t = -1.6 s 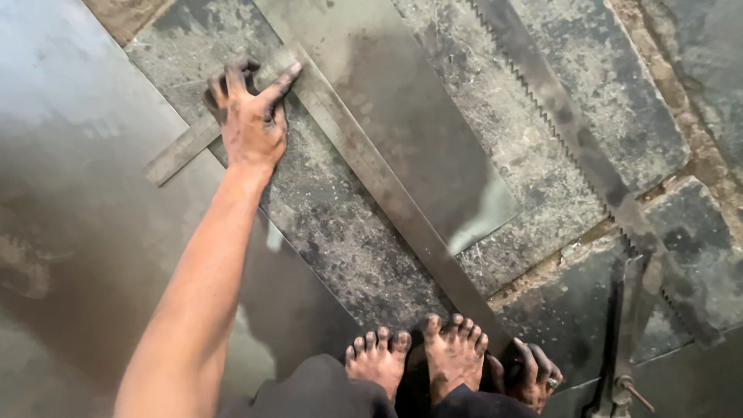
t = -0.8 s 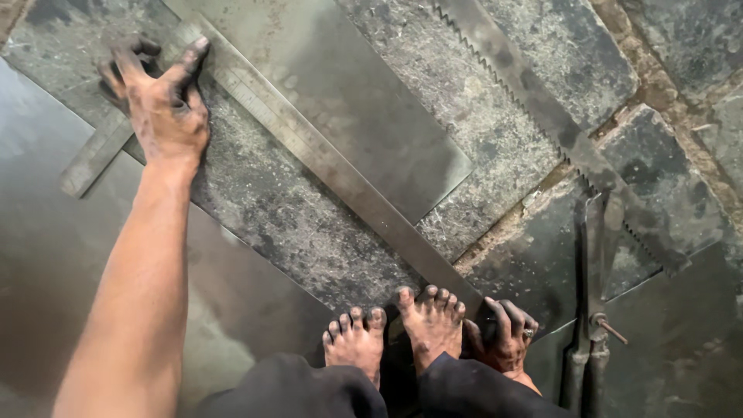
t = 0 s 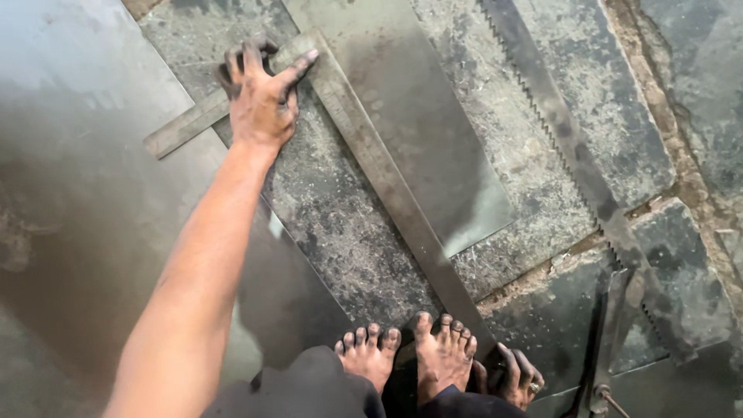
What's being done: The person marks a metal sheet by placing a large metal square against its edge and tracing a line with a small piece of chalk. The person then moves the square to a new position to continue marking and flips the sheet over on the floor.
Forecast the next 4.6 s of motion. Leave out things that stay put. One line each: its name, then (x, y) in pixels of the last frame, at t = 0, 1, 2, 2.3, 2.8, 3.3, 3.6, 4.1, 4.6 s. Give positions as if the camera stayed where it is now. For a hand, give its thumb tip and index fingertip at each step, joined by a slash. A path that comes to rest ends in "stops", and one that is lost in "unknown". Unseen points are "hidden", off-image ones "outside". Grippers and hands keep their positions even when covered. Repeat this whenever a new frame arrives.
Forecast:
large L-shaped metal square: (366, 151) (332, 175) (360, 163) (363, 168) (353, 164) (350, 159) (354, 152) (340, 162) (328, 147)
small piece of chalk: hidden (340, 145) hidden hidden hidden hidden hidden (426, 230) (362, 157)
left hand: (286, 99)/(314, 61) (313, 156)/(255, 82) (263, 112)/(282, 72) (264, 115)/(279, 76) (262, 115)/(284, 77) (265, 105)/(286, 74) (264, 93)/(288, 67) (311, 137)/(267, 66) (296, 129)/(248, 60)
right hand: (476, 361)/(503, 348) (348, 170)/(354, 151) (480, 376)/(505, 359) (475, 379)/(504, 365) (472, 380)/(500, 367) (468, 374)/(495, 358) (466, 368)/(494, 354) (431, 252)/(431, 227) (400, 201)/(370, 165)

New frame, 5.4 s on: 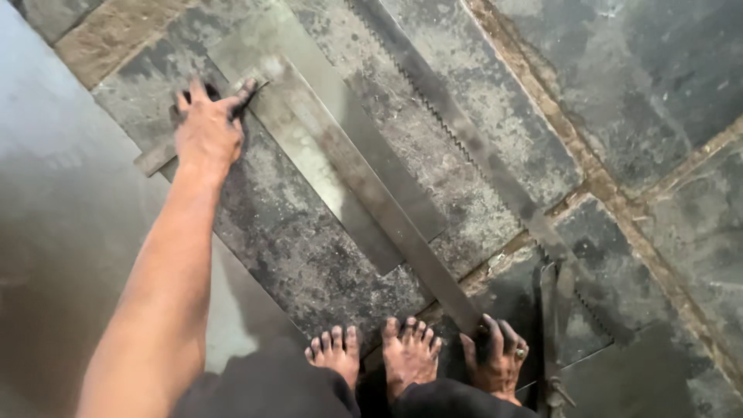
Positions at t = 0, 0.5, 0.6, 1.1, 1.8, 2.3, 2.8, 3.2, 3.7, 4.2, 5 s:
large L-shaped metal square: (342, 157) (336, 157) (337, 158) (336, 152) (331, 153) (335, 152) (310, 168) (312, 184) (306, 142) (328, 150) (324, 150)
small piece of chalk: hidden hidden hidden hidden hidden hidden (428, 257) (251, 69) (468, 293) hidden hidden
left hand: (236, 123)/(249, 93) (235, 128)/(249, 90) (235, 132)/(249, 93) (235, 132)/(254, 97) (230, 129)/(251, 92) (225, 127)/(244, 85) (271, 142)/(231, 105) (248, 145)/(227, 121) (248, 123)/(219, 92) (233, 103)/(227, 82) (241, 102)/(261, 72)
right hand: (467, 336)/(489, 317) (469, 343)/(491, 324) (469, 339)/(492, 319) (469, 354)/(494, 332) (462, 354)/(488, 333) (461, 342)/(484, 328) (434, 278)/(433, 262) (286, 109)/(260, 70) (463, 324)/(467, 297) (461, 348)/(486, 327) (463, 356)/(489, 334)

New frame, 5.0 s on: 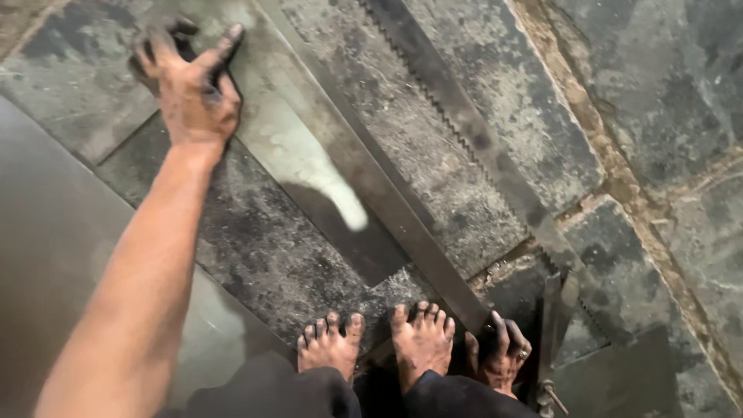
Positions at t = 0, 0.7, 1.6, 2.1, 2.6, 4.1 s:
large L-shaped metal square: (323, 134) (331, 134) (322, 134) (407, 62) (395, 82) (314, 155)
left hand: (220, 79)/(241, 40) (215, 82)/(238, 49) (188, 105)/(160, 60) outside/(261, 29) (274, 9)/(232, 0) (192, 123)/(158, 109)
right hand: (470, 336)/(497, 317) (470, 329)/(495, 310) (476, 307)/(502, 289) (490, 297)/(514, 287) (492, 298)/(516, 287) (484, 309)/(513, 293)

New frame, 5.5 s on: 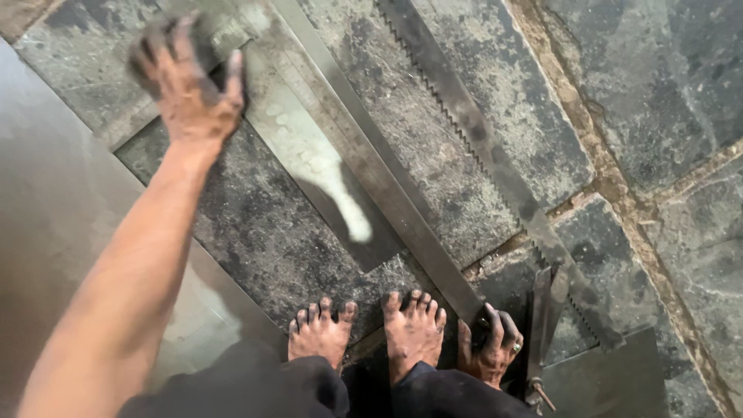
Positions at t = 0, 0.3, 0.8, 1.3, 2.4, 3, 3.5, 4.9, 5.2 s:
large L-shaped metal square: (332, 128) (343, 110) (350, 116) (351, 122) (351, 122) (354, 110) outside (280, 136) (284, 133)
left hand: (238, 53)/(195, 19) (255, 60)/(275, 25) (256, 60)/(278, 27) (251, 70)/(269, 28) (255, 57)/(273, 25) (255, 46)/(199, 13) unknown
right hand: (462, 322)/(490, 307) (471, 319)/(499, 305) (470, 323)/(499, 308) (469, 329)/(494, 313) (472, 325)/(496, 308) (479, 317)/(500, 305) (499, 245)/(497, 234) (377, 246)/(391, 208) (377, 243)/(390, 206)

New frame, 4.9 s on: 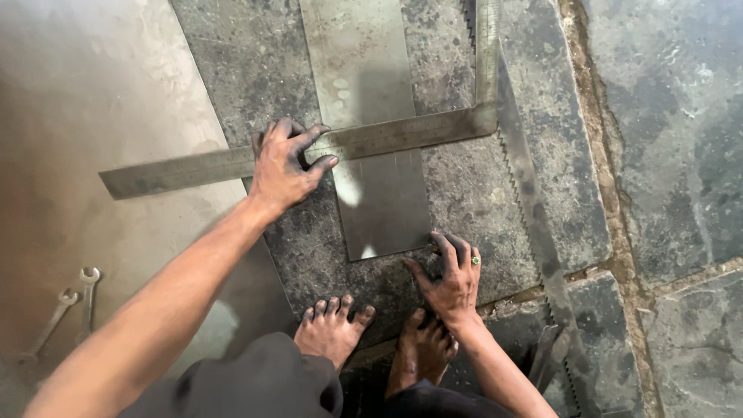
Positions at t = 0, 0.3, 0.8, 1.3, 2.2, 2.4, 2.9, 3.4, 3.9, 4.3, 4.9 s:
large L-shaped metal square: (369, 140) (372, 140) (387, 214) (391, 213) (390, 205) (382, 166) (374, 124) (368, 128) (385, 129) (404, 134) outside
narrow rectangular metal sheet: (363, 104) (363, 104) (363, 104) (363, 104) (363, 104) (363, 104) (363, 104) (363, 104) (363, 104) (384, 107) (374, 105)
small piece of chalk: (433, 236) (434, 234) (436, 234) (438, 236) (437, 232) (436, 233) (441, 229) (435, 246) (437, 226) (432, 220) (392, 222)
left hand: (336, 167)/(320, 132) (336, 166)/(324, 131) (346, 232)/(339, 203) (352, 230)/(346, 200) (353, 223)/(339, 198) (346, 190)/(328, 164) (330, 157)/(306, 130) (342, 150)/(325, 120) (350, 158)/(325, 127) (349, 159)/(324, 134) (196, 35)/(162, 33)
right hand: (410, 262)/(438, 231) (411, 260)/(437, 230) (415, 254)/(439, 229) (416, 254)/(439, 230) (417, 253)/(439, 227) (417, 252)/(441, 226) (422, 250)/(443, 225) (442, 249)/(443, 240) (384, 247)/(440, 219) (389, 239)/(429, 228) (409, 251)/(418, 205)

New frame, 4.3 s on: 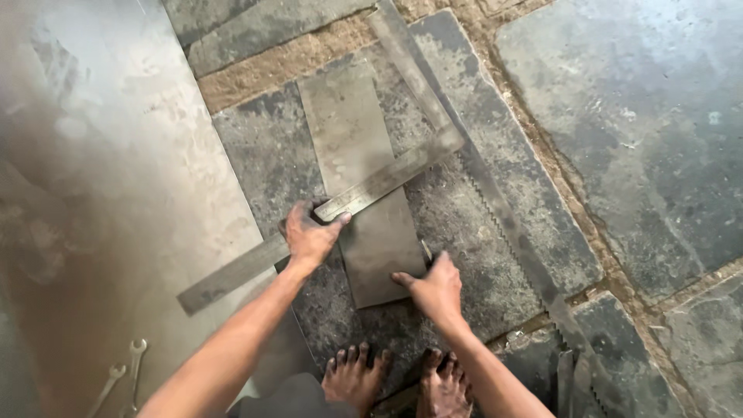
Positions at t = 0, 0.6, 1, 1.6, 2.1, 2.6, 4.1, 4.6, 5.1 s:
large L-shaped metal square: (374, 188) (215, 104) (205, 151) (205, 157) (205, 157) (205, 157) (373, 207) stops
narrow rectangular metal sheet: (358, 172) (357, 168) (362, 184) (363, 204) (396, 158) (371, 153) stops
small piece of chalk: (427, 252) (393, 262) (412, 281) hidden hidden (458, 261) (426, 279) (419, 278) (413, 281)
left hand: (347, 217)/(324, 202) (218, 157)/(196, 161) (218, 164)/(188, 162) (331, 238)/(321, 211) (422, 262)/(446, 231) (221, 230)/(182, 197) (368, 245)/(365, 221) stops
right hand: (393, 276)/(428, 260) (415, 284)/(412, 242) (427, 298)/(415, 257) (433, 304)/(427, 268) (462, 284)/(462, 279) (450, 273)/(460, 258) (430, 289)/(425, 277) (426, 289)/(419, 274) (421, 293)/(415, 277)

